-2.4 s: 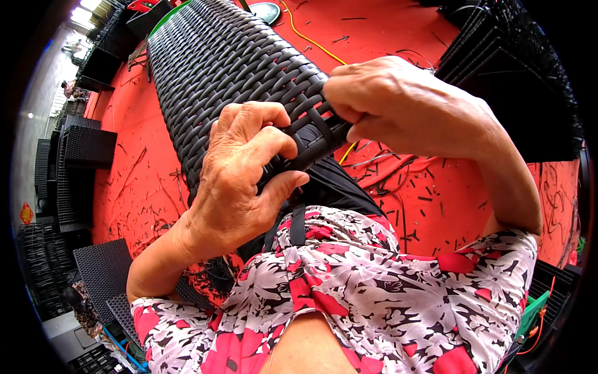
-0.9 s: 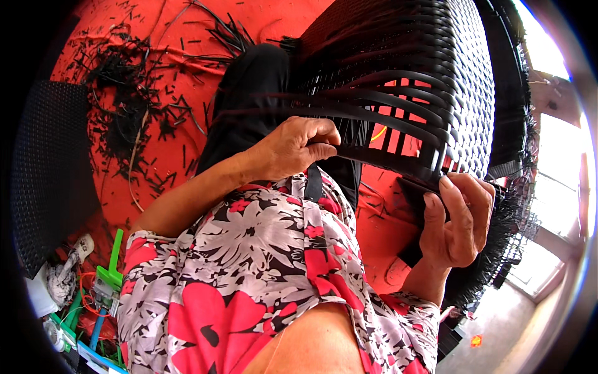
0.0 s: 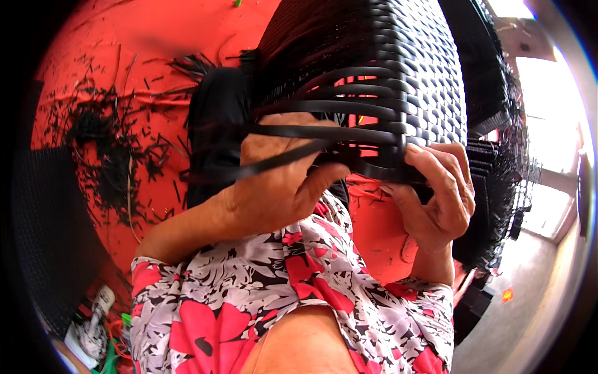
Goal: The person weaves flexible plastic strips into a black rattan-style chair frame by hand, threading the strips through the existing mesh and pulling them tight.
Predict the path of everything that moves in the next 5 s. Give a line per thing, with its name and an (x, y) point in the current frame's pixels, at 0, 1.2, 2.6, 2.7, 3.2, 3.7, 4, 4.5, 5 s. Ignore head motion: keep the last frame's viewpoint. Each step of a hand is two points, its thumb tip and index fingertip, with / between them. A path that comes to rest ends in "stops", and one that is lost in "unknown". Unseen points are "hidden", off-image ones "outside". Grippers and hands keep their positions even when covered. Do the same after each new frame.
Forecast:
black woven rattan chair frame: (383, 79) (428, 88) (428, 109) (429, 110) (451, 103) (487, 106) (475, 97) (482, 94) (424, 142)
long black plastic strip: (369, 171) (306, 158) (311, 159) (314, 160) (336, 156) (393, 138) (388, 129) (389, 136) (398, 114)
left hand: (343, 157)/(341, 130) (340, 194)/(335, 162) (358, 174)/(341, 175) (360, 174)/(340, 174) (402, 193)/(422, 173) (462, 153)/(451, 150) (474, 156)/(462, 156) (465, 153)/(455, 150) (509, 168)/(499, 163)
right hand: (386, 180)/(410, 145) (407, 182)/(427, 155) (414, 179)/(438, 172) (415, 180)/(438, 173) (424, 169)/(453, 149) (444, 180)/(466, 164) (411, 172)/(438, 158) (436, 156)/(421, 168) (434, 179)/(438, 153)

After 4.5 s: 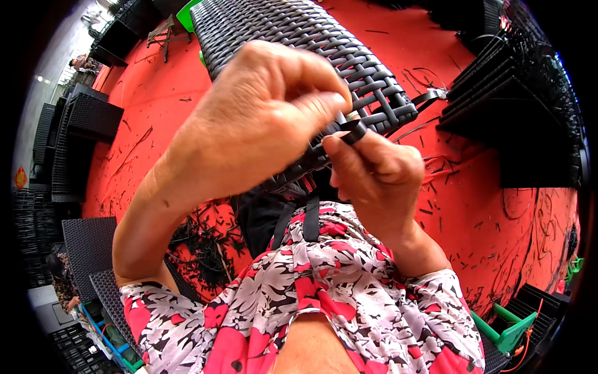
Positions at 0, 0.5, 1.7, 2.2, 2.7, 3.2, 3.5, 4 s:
black woven rattan chair frame: (313, 42) (300, 142) (300, 142) (300, 142) (287, 78) (284, 83) (288, 62) (277, 28)
long black plastic strip: (353, 131) (340, 109) (338, 91) (456, 71) (393, 95) (276, 156) (324, 131) (380, 102)
left hand: (343, 111)/(342, 115) (353, 82)/(348, 90) outside/(362, 56) (419, 86)/(405, 112) unknown
right hand: (330, 139)/(335, 156) (344, 159)/(336, 131) (402, 84)/(372, 39) unknown

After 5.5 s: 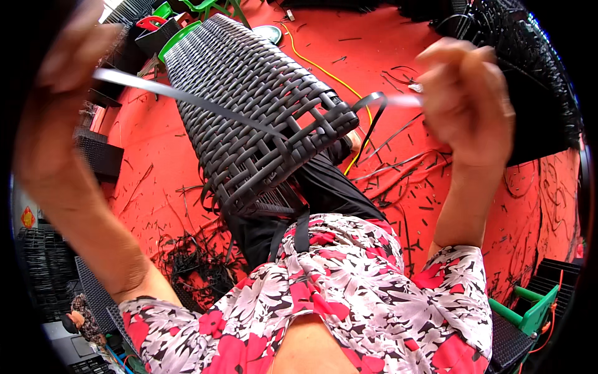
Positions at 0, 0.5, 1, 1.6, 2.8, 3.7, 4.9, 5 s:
black woven rattan chair frame: (257, 108) (229, 115) (229, 123) (229, 123) (240, 99) (227, 78) (257, 149) (257, 149)
long black plastic strip: hidden hidden (262, 128) (268, 143) (300, 155) (369, 106) (397, 71) (393, 80)
right hand: (458, 50)/(427, 49) (295, 151)/(283, 111) (218, 55)/(230, 79) (314, 136)/(246, 84) (345, 144)/(346, 126) (373, 105)/(375, 94) (378, 77)/(358, 79) (448, 49)/(409, 43)

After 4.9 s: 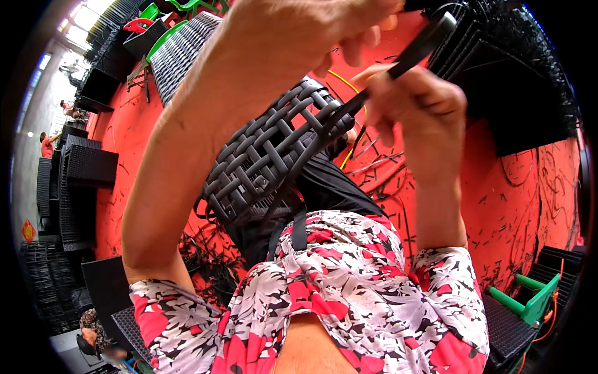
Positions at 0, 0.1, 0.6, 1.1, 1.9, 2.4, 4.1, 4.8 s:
black woven rattan chair frame: (257, 150) (257, 150) (257, 150) (257, 150) (257, 150) (257, 150) (218, 89) (228, 76)
long black plastic strip: (397, 70) (394, 79) (388, 39) (387, 41) (406, 76) (407, 48) hidden (417, 141)
left hand: (392, 10)/(387, 38) (373, 72)/(364, 97) (379, 46)/(387, 53) (362, 53)/(366, 61) (352, 110)/(355, 114) (364, 86)/(366, 86) (305, 151)/(311, 122) (304, 178)/(298, 132)
right hand: (379, 76)/(358, 78) (450, 49)/(410, 42) (410, 24)/(413, 14) (403, 29)/(396, 29) (502, 10)/(470, 14) (460, 16)/(417, 7) unknown

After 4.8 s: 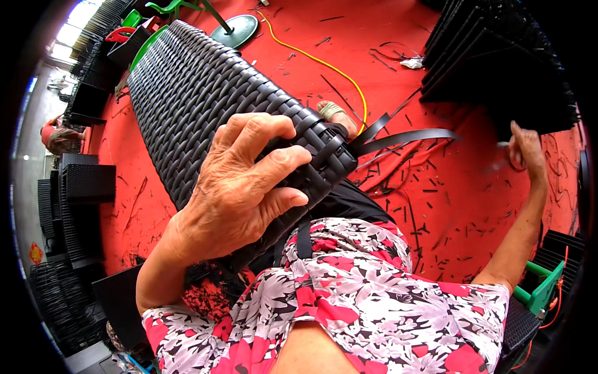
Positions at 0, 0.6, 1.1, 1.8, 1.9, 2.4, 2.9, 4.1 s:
black woven rattan chair frame: (215, 103) (219, 121) (215, 122) (212, 129) (209, 137) (219, 169) (220, 156) (212, 156)
long black plastic strip: (416, 136) (376, 147) stops
long black plastic strip: (376, 127) (335, 132) (335, 147) (327, 133) (329, 138) (369, 142) (365, 161) (363, 162)
left hand: (307, 202)/(297, 153) (279, 223)/(264, 206) (262, 206)/(252, 197) (254, 224)/(237, 211) (247, 228)/(230, 216) (214, 232)/(199, 223) (201, 248)/(195, 234) (189, 257)/(184, 243)
right hand: (515, 125)/(517, 149) (347, 156)/(346, 137) (341, 143)/(342, 129) (335, 146)/(338, 138) (335, 145)/(339, 136) (338, 129)/(341, 121) (334, 138)/(325, 178) (332, 147)/(325, 141)

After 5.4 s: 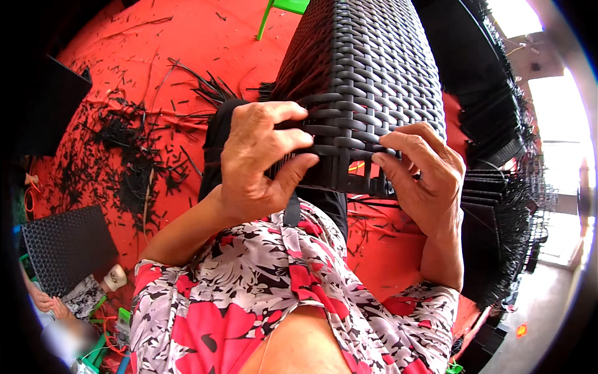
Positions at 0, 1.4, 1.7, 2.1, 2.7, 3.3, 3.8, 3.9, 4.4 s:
black woven rattan chair frame: (364, 84) (447, 121) stops
long black plastic strip: hidden (422, 211) (420, 214) (435, 176) (452, 167) (484, 142) (438, 151) (444, 149) (370, 58)
left hand: (311, 159)/(304, 139) (455, 144)/(460, 131) (444, 144)/(450, 138) (454, 150)/(461, 139) (516, 179)/(507, 184) (513, 177)/(503, 189) (494, 57)/(427, 132) outside/(382, 91) outside
right hand: (380, 160)/(389, 143) (422, 191)/(399, 162) (412, 195)/(387, 159) (425, 180)/(428, 158) (505, 189)/(487, 181) (548, 204)/(544, 191) (490, 84)/(474, 86) (469, 96)/(453, 102) (436, 133)/(418, 147)

